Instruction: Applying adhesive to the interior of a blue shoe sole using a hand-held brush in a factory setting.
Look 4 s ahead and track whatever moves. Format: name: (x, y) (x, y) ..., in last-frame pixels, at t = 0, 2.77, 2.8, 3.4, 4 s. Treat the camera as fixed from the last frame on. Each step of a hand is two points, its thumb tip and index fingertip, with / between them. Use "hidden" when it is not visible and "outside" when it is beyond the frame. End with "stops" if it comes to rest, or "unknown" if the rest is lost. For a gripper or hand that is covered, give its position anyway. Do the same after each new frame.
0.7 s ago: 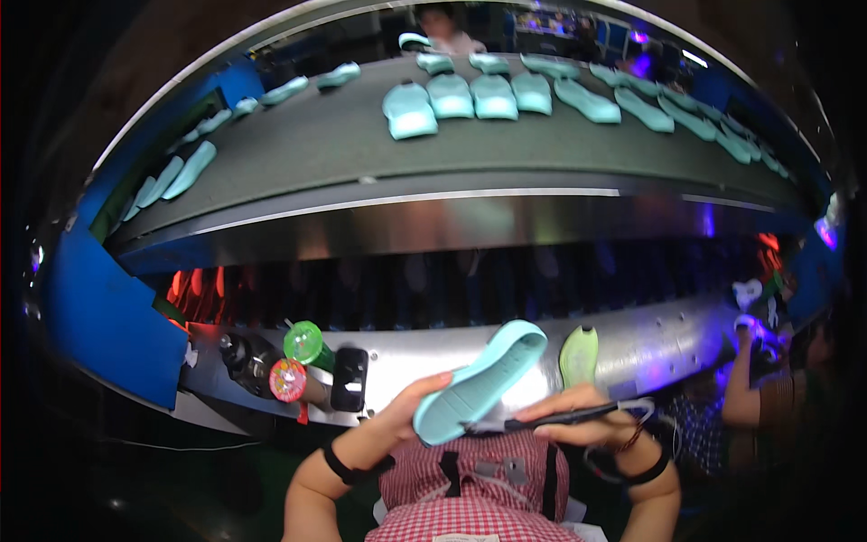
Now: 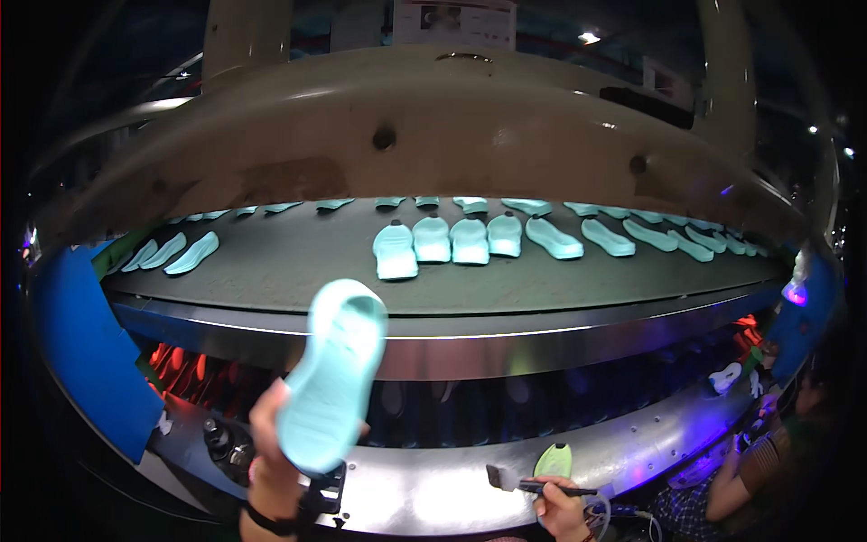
light blue shoe sole: (332, 377) (207, 265) stops
light blue shoe sole: (396, 252) (406, 502) (404, 501) (415, 504) (414, 505)
left hand: (283, 390)/(332, 379) (391, 505)/(427, 503) (391, 506)/(427, 504) (402, 511)/(431, 508) (408, 510)/(434, 506)

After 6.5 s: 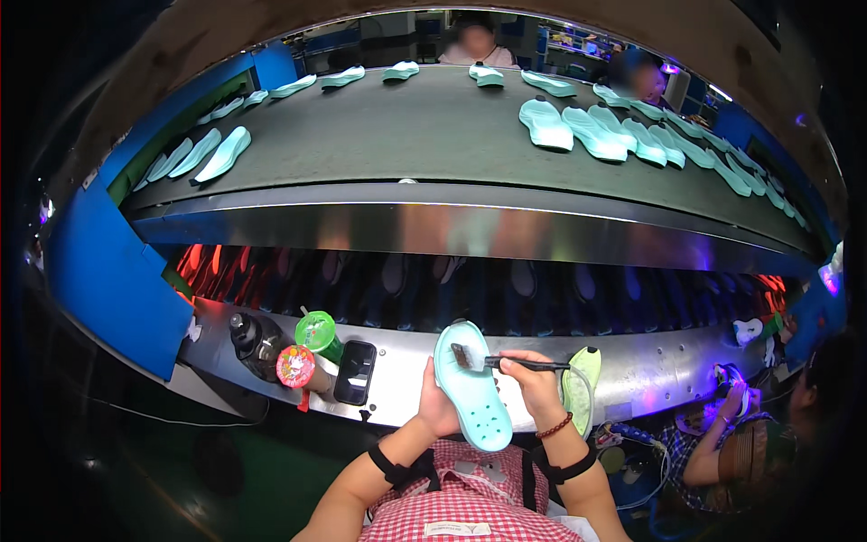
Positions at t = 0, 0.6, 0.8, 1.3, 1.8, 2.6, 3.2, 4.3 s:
black-handled adhesive brush: (512, 363) (513, 403) (507, 396) (522, 380) (517, 401) (521, 396) (514, 425) (515, 430)
light blue shoe sole: (471, 385) (451, 382) (468, 390) (468, 395) (462, 393) (435, 365) (413, 354) (502, 389)
left hand: (429, 356)/(483, 353) (403, 355)/(460, 350) (422, 357)/(476, 352) (418, 362)/(471, 355) (414, 362)/(469, 357) (375, 351)/(447, 333) (345, 351)/(418, 319) (462, 381)/(487, 386)
right hand: (504, 365)/(502, 355) (494, 412)/(488, 401) (482, 404)/(478, 390) (500, 396)/(498, 379) (496, 413)/(489, 400) (501, 417)/(496, 401) (501, 435)/(496, 420) (511, 439)/(495, 429)

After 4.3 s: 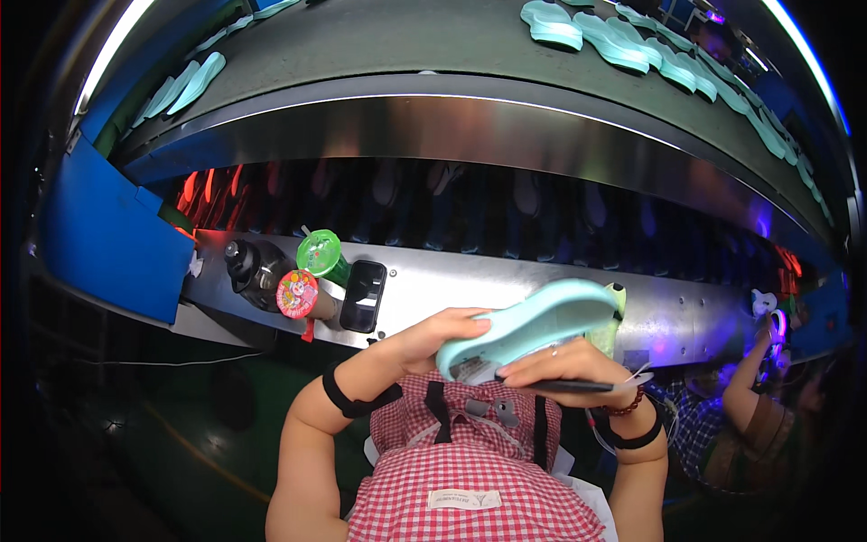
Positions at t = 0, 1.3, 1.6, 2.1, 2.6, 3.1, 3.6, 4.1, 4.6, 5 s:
black-handled adhesive brush: (542, 383) (522, 416) (514, 409) (531, 400) (535, 370) (535, 362) (541, 392) (559, 372) (581, 345) (581, 337)
light blue shoe sole: (528, 329) (450, 323) (452, 311) (446, 299) (464, 267) (485, 266) (513, 345) (498, 324) (473, 278) (233, 55)
left hand: (484, 319)/(510, 323) (381, 289)/(455, 274) (376, 294)/(450, 262) (366, 282)/(443, 248) (406, 297)/(462, 270) (418, 287)/(476, 274) (480, 327)/(497, 336) (467, 311)/(486, 318) (422, 280)/(459, 272) (228, 83)/(270, 67)
right hand: (536, 392)/(519, 381) (506, 408)/(504, 395) (499, 401)/(496, 385) (521, 403)/(517, 389) (511, 379)/(506, 363) (517, 384)/(512, 366) (537, 403)/(516, 393) (547, 387)/(534, 369) (581, 351)/(579, 332) (584, 341)/(579, 325)

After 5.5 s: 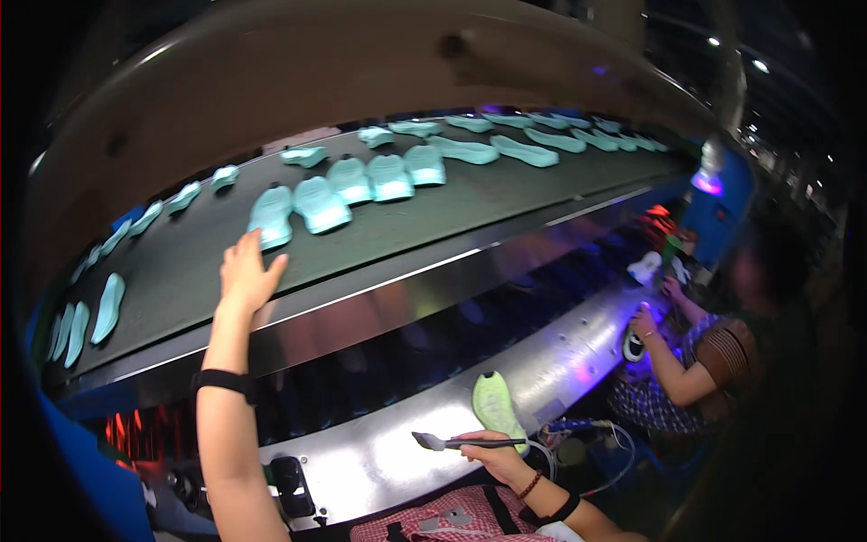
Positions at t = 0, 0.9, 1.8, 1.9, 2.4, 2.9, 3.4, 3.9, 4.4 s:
black-handled adhesive brush: (469, 443) (455, 435) (421, 478) (428, 493) (445, 504) (425, 481) (449, 492) (457, 478) (429, 478)
light blue shoe sole: (271, 217) (379, 467) (391, 478) (381, 479) (329, 471) (346, 443) (409, 470) (390, 485) (375, 489)
left hand: (279, 263)/(255, 231) (342, 469)/(391, 451) (337, 466)/(383, 445) (330, 465)/(377, 444) (278, 482)/(324, 445) (316, 476)/(351, 446) (373, 478)/(403, 471) (334, 485)/(370, 480) (318, 477)/(369, 453)
right hand: (463, 450)/(456, 437) (452, 441)/(444, 431) (409, 487)/(398, 476) (414, 497)/(401, 486) (432, 510)/(419, 504) (420, 493)/(405, 485) (451, 511)/(428, 508) (457, 496)/(441, 491) (423, 490)/(412, 480)

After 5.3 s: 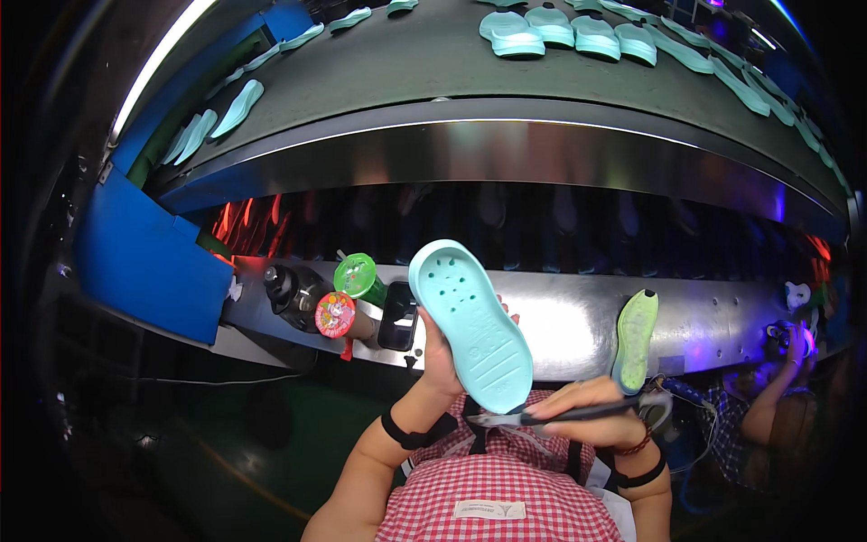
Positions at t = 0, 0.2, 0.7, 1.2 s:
black-handled adhesive brush: (555, 413) (556, 408) (558, 383) (547, 399)
light blue shoe sole: (471, 327) (469, 314) (491, 288) (503, 277)
left hand: (411, 306)/(482, 286) (407, 299)/(482, 277) (437, 315)/(494, 291) (445, 303)/(501, 288)
right hand: (544, 422)/(537, 403) (550, 416)/(544, 396) (533, 401)/(529, 382) (533, 417)/(529, 403)

